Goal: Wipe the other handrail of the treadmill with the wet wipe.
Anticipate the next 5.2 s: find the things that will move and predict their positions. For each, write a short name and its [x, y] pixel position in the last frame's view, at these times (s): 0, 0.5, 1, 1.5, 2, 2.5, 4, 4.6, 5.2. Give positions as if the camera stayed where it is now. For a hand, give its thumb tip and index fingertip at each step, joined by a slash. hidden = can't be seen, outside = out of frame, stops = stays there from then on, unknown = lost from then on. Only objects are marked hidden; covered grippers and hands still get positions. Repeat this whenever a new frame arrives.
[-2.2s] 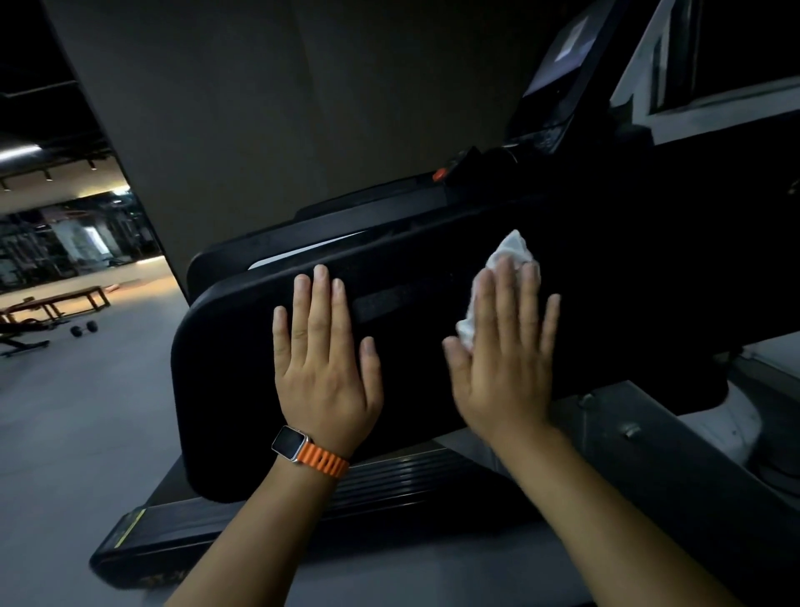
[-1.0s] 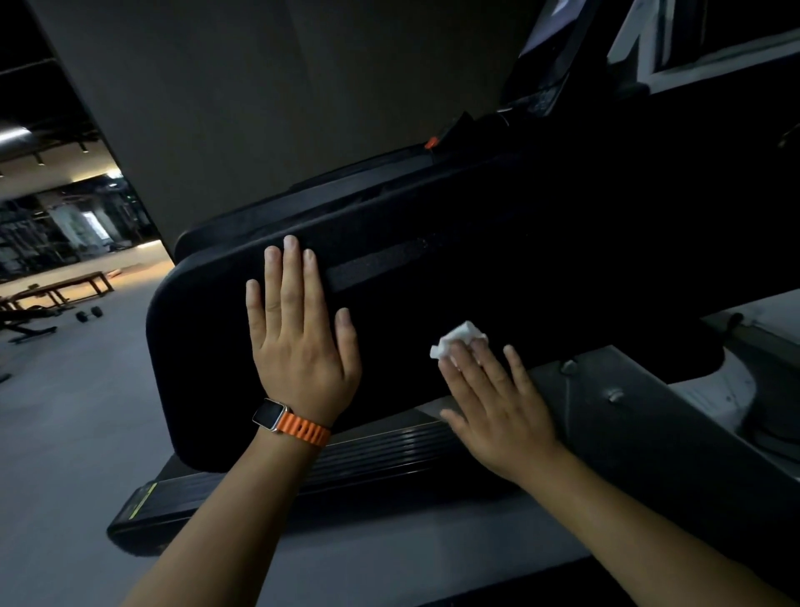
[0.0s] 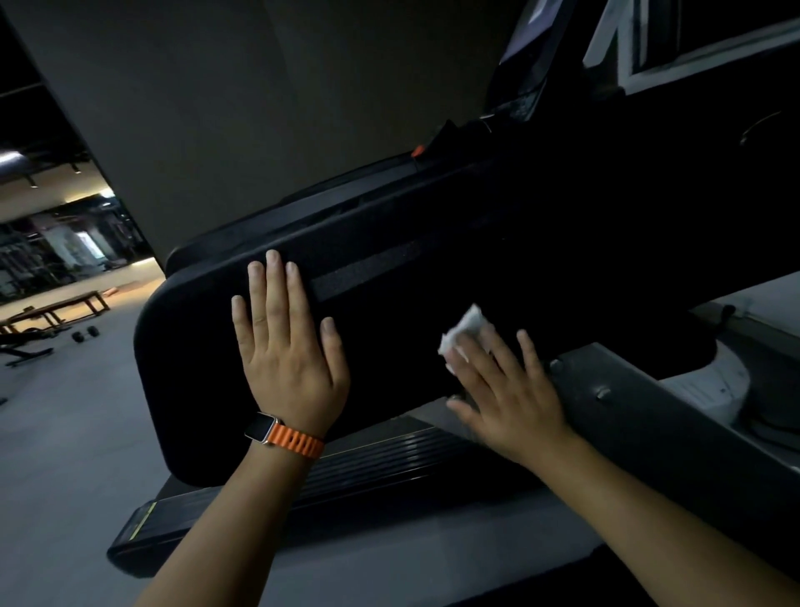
white wet wipe: [462, 333] [479, 335] [450, 187] [533, 219] [514, 292] [531, 336] [551, 161] [585, 219] [584, 281]
left hand: [319, 314]/[280, 267] [338, 308]/[294, 258] [374, 294]/[332, 241] [389, 293]/[353, 242] [391, 299]/[356, 246] stops
right hand: [448, 392]/[453, 339] [463, 394]/[467, 339] [404, 284]/[437, 205] [477, 291]/[523, 225] [481, 362]/[499, 300] [503, 390]/[522, 339] [525, 209]/[540, 146] [557, 266]/[574, 213] [562, 316]/[566, 277]

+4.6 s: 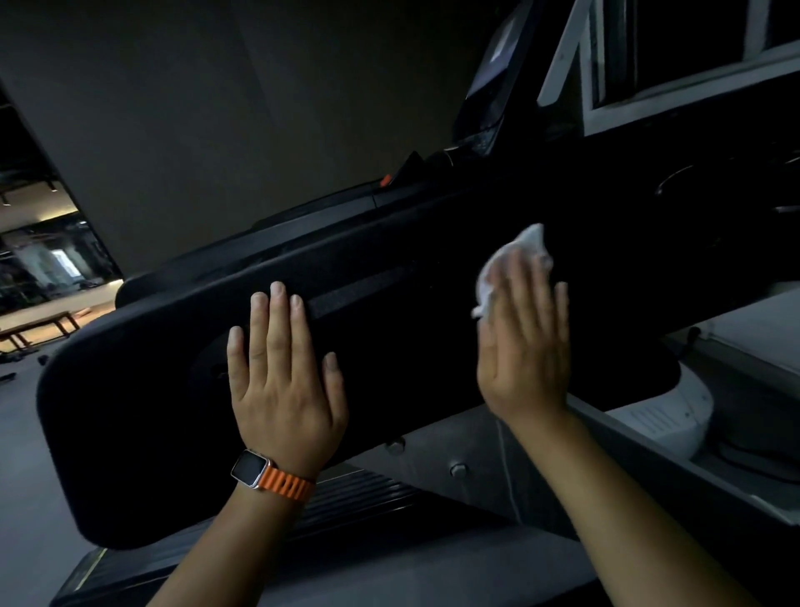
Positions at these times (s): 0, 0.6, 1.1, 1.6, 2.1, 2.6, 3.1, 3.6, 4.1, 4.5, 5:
white wet wipe: [512, 265] [521, 323] [505, 346] [481, 317] [491, 270] [502, 257] [501, 281] [510, 223] [562, 187] [518, 265] [573, 282]
left hand: [321, 349]/[283, 298] [319, 348]/[282, 298] [358, 329]/[316, 276] [390, 313]/[353, 261] [390, 315]/[355, 262] [392, 316]/[354, 264] stops
right hand: [489, 311]/[503, 259] [500, 359]/[504, 319] [482, 383]/[493, 336] [459, 359]/[464, 308] [476, 317]/[477, 266] [495, 298]/[492, 251] [462, 337]/[493, 275] [474, 283]/[494, 213] [499, 243]/[547, 179] [465, 329]/[503, 255] [508, 327]/[561, 271]

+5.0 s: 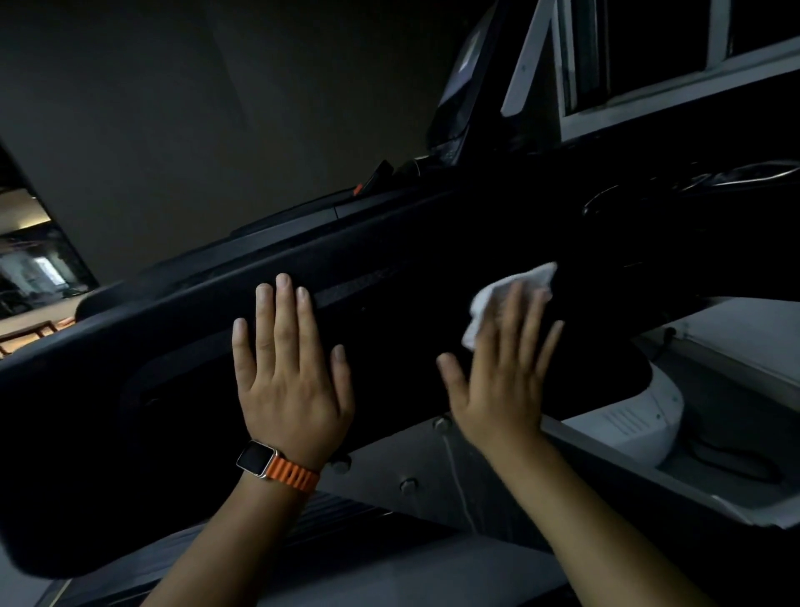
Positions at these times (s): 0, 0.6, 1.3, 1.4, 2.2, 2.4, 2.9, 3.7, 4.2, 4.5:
white wet wipe: [508, 300] [523, 313] [533, 292] [533, 344] [451, 296] [457, 384] [430, 382] [316, 308] [293, 331] [299, 389]
left hand: [331, 342]/[289, 290] [332, 342]/[290, 291] [332, 343]/[292, 291] [332, 342]/[292, 291] [333, 342]/[293, 291] [334, 342]/[293, 291] [335, 346]/[297, 294] [246, 383]/[203, 335] [235, 391]/[196, 343] [175, 428]/[131, 383]
right hand: [447, 345]/[497, 290] [470, 355]/[519, 299] [476, 332]/[536, 283] [478, 378]/[537, 334] [402, 353]/[433, 284] [427, 429]/[441, 375] [412, 426]/[405, 380] [292, 362]/[293, 294] [267, 392]/[267, 322] [283, 441]/[263, 385]

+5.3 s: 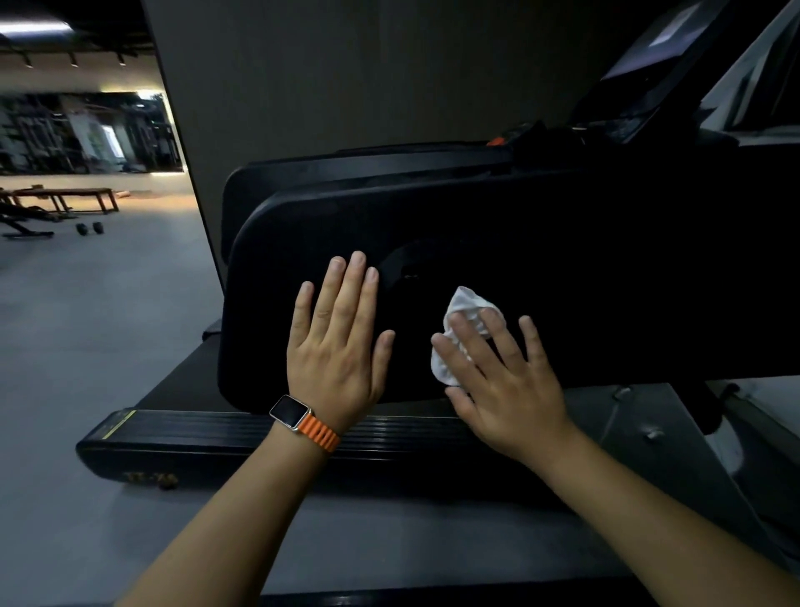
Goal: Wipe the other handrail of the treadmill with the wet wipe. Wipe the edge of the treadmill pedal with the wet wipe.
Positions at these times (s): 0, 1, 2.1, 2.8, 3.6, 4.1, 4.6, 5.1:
white wet wipe: [465, 333] [504, 181] [324, 316] [297, 187] [314, 265] outside hidden hidden
left hand: [383, 321]/[362, 265] [380, 324]/[361, 267] [293, 353]/[260, 304] [293, 354]/[263, 305] [275, 332]/[247, 279] outside unknown
right hand: [448, 377]/[440, 325] [450, 254]/[494, 190] [357, 377]/[329, 321] [288, 288]/[289, 212] [332, 266]/[324, 265] outside unknown

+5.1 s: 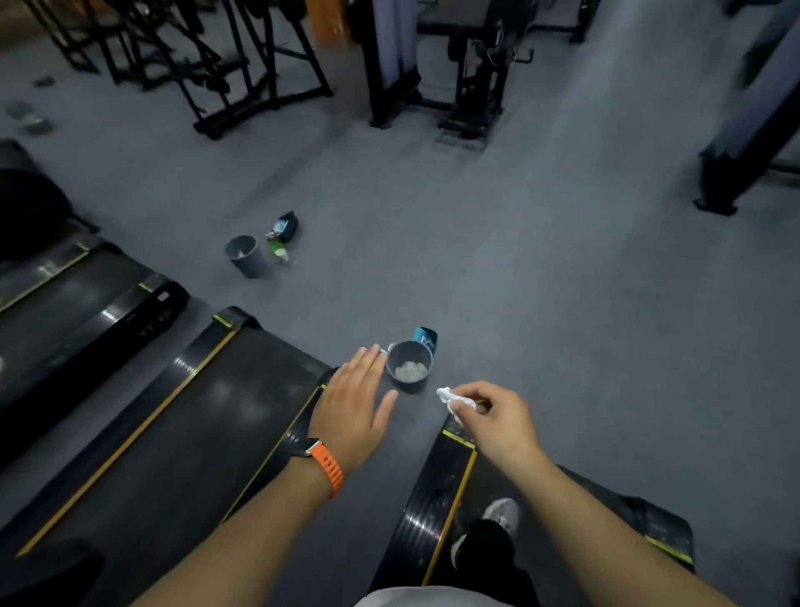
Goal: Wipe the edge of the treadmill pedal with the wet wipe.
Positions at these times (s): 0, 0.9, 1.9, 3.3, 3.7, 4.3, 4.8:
white wet wipe: [456, 400] [493, 341] [442, 497] [461, 454] [467, 455] [459, 453] [457, 446]
left hand: [390, 391]/[380, 357] [470, 320]/[479, 306] [458, 442]/[478, 445] stops
right hand: [454, 405]/[452, 403] [491, 338]/[490, 343] [443, 497]/[447, 495] [447, 441]/[466, 457] [452, 444]/[470, 456] [443, 442]/[462, 456] [439, 430]/[458, 448]

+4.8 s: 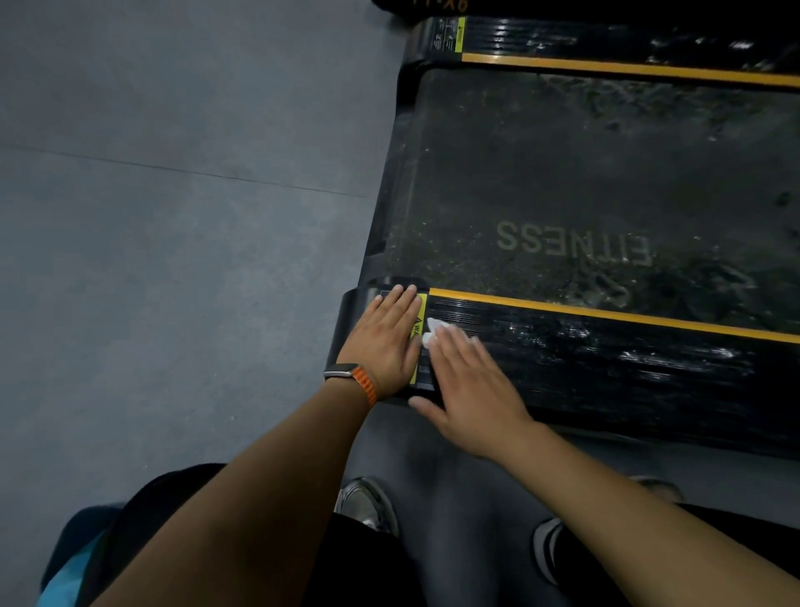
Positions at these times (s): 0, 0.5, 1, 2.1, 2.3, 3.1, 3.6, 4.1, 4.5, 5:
white wet wipe: [436, 333] [434, 354] [457, 368] [457, 339] [500, 340] [517, 307] [521, 320] [492, 339] [498, 352] [471, 366]
left hand: [420, 333]/[417, 296] [418, 334]/[418, 295] [419, 333]/[418, 295] [420, 333]/[418, 295] [420, 333]/[418, 294] [420, 333]/[419, 294] [445, 338]/[436, 295] [448, 339]/[441, 300] stops
right hand: [412, 395]/[435, 335] [426, 421]/[439, 360] [450, 429]/[458, 371] [441, 394]/[461, 340] [470, 390]/[501, 344] [492, 352]/[515, 301] [486, 370]/[514, 315] [462, 398]/[489, 338] [467, 412]/[497, 355] [454, 426]/[474, 366]

